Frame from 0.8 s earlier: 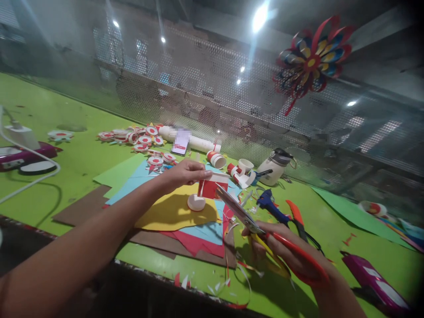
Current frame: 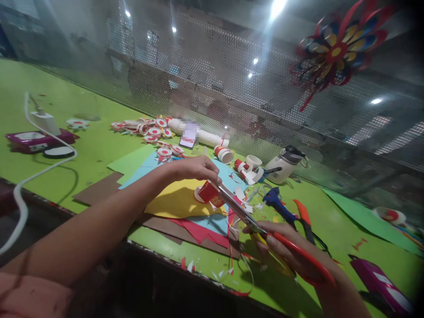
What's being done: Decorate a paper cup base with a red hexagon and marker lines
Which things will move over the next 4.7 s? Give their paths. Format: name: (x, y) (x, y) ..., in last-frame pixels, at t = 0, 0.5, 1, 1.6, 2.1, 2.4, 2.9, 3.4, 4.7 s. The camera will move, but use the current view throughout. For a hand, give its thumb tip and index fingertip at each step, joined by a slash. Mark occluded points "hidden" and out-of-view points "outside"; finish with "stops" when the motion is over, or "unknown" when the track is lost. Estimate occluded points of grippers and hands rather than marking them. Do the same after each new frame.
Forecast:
scissors with red and yellow handles: (260, 231) (263, 227) (261, 224) (262, 222) (270, 209) (269, 206) (276, 203) (284, 210) (283, 219)
red and white paper cup wall: (213, 193) (217, 189) (218, 190) (222, 190) (234, 166) (236, 165) (245, 171) (233, 171) (233, 171)
small red paper piece: hidden hidden hidden hidden hidden (233, 167) (226, 164) (219, 159) (223, 167)
left hand: (222, 184)/(209, 185) (228, 179)/(212, 179) (228, 178)/(211, 178) (234, 177)/(221, 178) (236, 164)/(221, 176) (235, 166)/(221, 174) (225, 167)/(220, 169) (218, 162)/(215, 163) (222, 169)/(221, 169)
right hand: (263, 237)/(245, 237) (264, 236)/(248, 235) (260, 232)/(248, 235) (261, 229)/(249, 231) (264, 212)/(264, 228) (263, 208)/(263, 224) (275, 195)/(261, 211) (265, 203)/(271, 207) (216, 181)/(220, 182)

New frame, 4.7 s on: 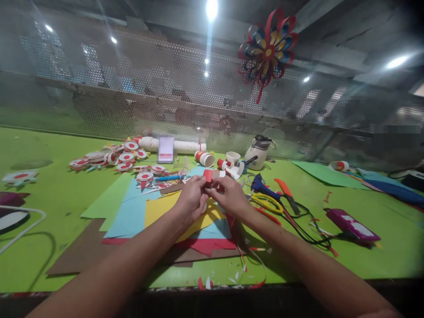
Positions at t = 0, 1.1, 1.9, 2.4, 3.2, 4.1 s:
small red paper piece: (208, 176) (226, 180) (224, 181) (224, 182) stops
left hand: (208, 178)/(207, 179) (230, 185)/(230, 185) (227, 180)/(226, 185) (227, 181)/(227, 186) (229, 182)/(228, 185) (231, 185)/(230, 188)
right hand: (206, 191)/(210, 190) (228, 177)/(232, 179) (235, 171)/(228, 176) (228, 177)/(228, 183) (226, 179)/(227, 184) (230, 176)/(228, 184)

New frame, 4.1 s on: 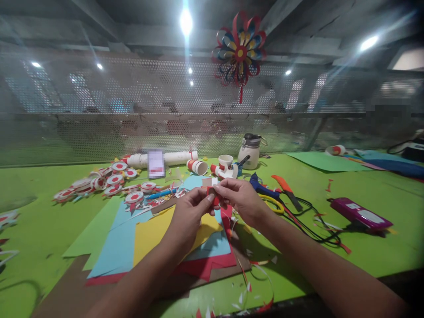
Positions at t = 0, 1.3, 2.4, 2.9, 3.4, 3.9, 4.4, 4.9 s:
scissors with red and yellow handles: (270, 206) (270, 206) (270, 206) (270, 206) (270, 206) (251, 208) (266, 190) (207, 200)
small red paper piece: (213, 194) (212, 193) (213, 194) (211, 195) (199, 189) (188, 180) (180, 176) (180, 174)
left hand: (218, 195)/(217, 199) (219, 194)/(216, 200) (217, 193)/(215, 198) (217, 194)/(212, 202) (205, 186)/(199, 191) (192, 178)/(187, 183) (184, 172)/(180, 179) (184, 173)/(179, 179)
right hand: (214, 186)/(216, 195) (215, 187)/(217, 193) (213, 189)/(216, 196) (211, 190)/(214, 197) (255, 191)/(256, 195) (263, 219)/(245, 199) (264, 199)/(255, 190) (217, 205)/(208, 203)

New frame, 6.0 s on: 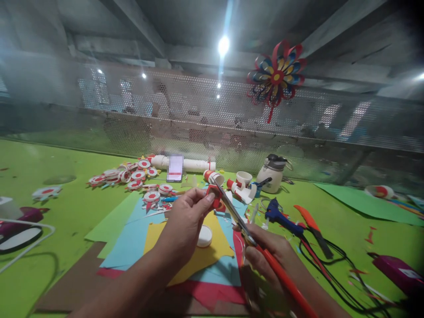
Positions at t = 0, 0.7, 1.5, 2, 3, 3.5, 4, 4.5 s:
scissors with red and yellow handles: (252, 241) (251, 242) (250, 242) (252, 243) (254, 244) (261, 226) (285, 265) (290, 268)
small red paper piece: (213, 197) (213, 196) (214, 197) (213, 197) (213, 198) (218, 200) (220, 215) (223, 221)
left hand: (217, 195)/(212, 200) (216, 195)/(211, 200) (218, 195)/(212, 202) (217, 195)/(211, 202) (218, 196)/(210, 204) (222, 198)/(213, 205) (223, 216)/(215, 217) (228, 222)/(217, 220)
right hand: (242, 249)/(232, 240) (243, 245)/(234, 244) (243, 246)/(231, 240) (242, 245)/(235, 247) (242, 244)/(239, 252) (253, 226)/(251, 242) (279, 267)/(270, 271) (287, 281)/(278, 280)

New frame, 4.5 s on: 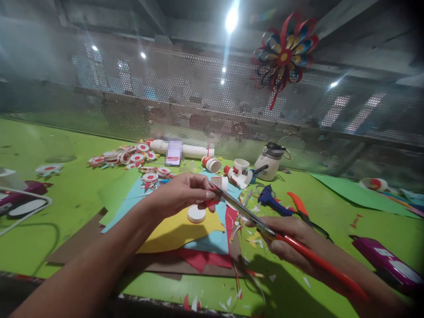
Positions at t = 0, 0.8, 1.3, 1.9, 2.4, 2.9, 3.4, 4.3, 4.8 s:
right hand: (266, 246)/(260, 248) (267, 243)/(258, 250) (265, 243)/(265, 257) (262, 243)/(260, 253) (265, 245)/(266, 258) (265, 246)/(262, 255) (263, 245)/(254, 251) (264, 244)/(247, 242) (264, 247)/(261, 256)

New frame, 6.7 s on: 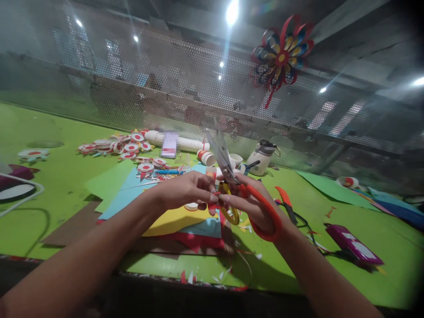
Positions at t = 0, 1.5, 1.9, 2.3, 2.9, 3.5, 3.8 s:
scissors with red and yellow handles: (235, 182) (251, 178) (253, 195) (266, 219) (268, 223) stops
small red paper piece: (213, 194) (220, 180) (216, 172) (221, 178) stops
left hand: (220, 202)/(216, 202) (227, 183)/(225, 187) (223, 177)/(219, 181) (225, 183)/(219, 188) stops
right hand: (223, 197)/(217, 179) (234, 179)/(236, 169) (257, 193)/(245, 206) (270, 232)/(255, 232) (271, 234)/(256, 237) (261, 236)/(253, 235) (262, 234)/(256, 237)

